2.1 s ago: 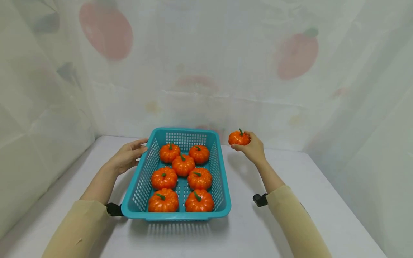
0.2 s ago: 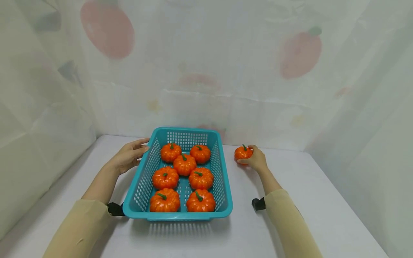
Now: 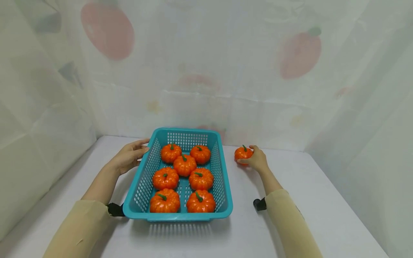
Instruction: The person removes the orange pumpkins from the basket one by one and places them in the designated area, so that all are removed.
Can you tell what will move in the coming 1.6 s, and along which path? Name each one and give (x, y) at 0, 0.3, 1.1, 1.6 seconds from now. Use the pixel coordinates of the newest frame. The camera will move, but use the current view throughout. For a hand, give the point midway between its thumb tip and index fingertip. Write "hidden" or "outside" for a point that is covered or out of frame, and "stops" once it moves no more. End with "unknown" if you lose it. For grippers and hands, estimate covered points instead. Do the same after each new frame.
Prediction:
right hand: (241, 153) (242, 149) (236, 125) (209, 111)

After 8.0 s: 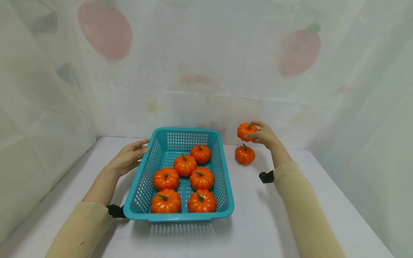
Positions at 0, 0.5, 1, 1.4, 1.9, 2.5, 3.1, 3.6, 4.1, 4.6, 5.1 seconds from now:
small orange pumpkin: (247, 132) (261, 139) (265, 146) (266, 152) (265, 155) stops
right hand: (245, 129) (260, 137) (265, 144) (265, 150) (265, 153) (264, 154) (264, 154) (268, 149) (271, 140) (257, 125) (231, 109)

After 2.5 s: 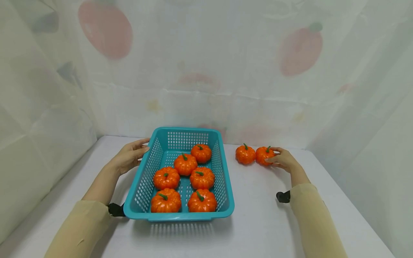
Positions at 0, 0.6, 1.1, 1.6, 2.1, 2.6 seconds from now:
right hand: (265, 154) (265, 154) (269, 149) (272, 140) (258, 124) (231, 109)

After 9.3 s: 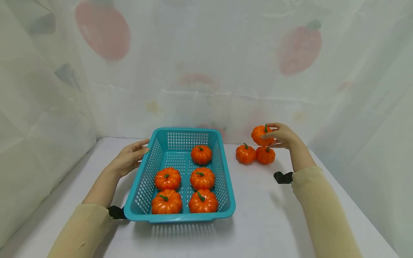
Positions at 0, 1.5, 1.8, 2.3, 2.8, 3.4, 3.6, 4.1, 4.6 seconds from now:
small orange pumpkin: (263, 135) (285, 156) stops
right hand: (260, 130) (286, 152) (285, 152) (284, 152) (286, 150) (288, 144) (286, 140) (269, 124) (241, 116)

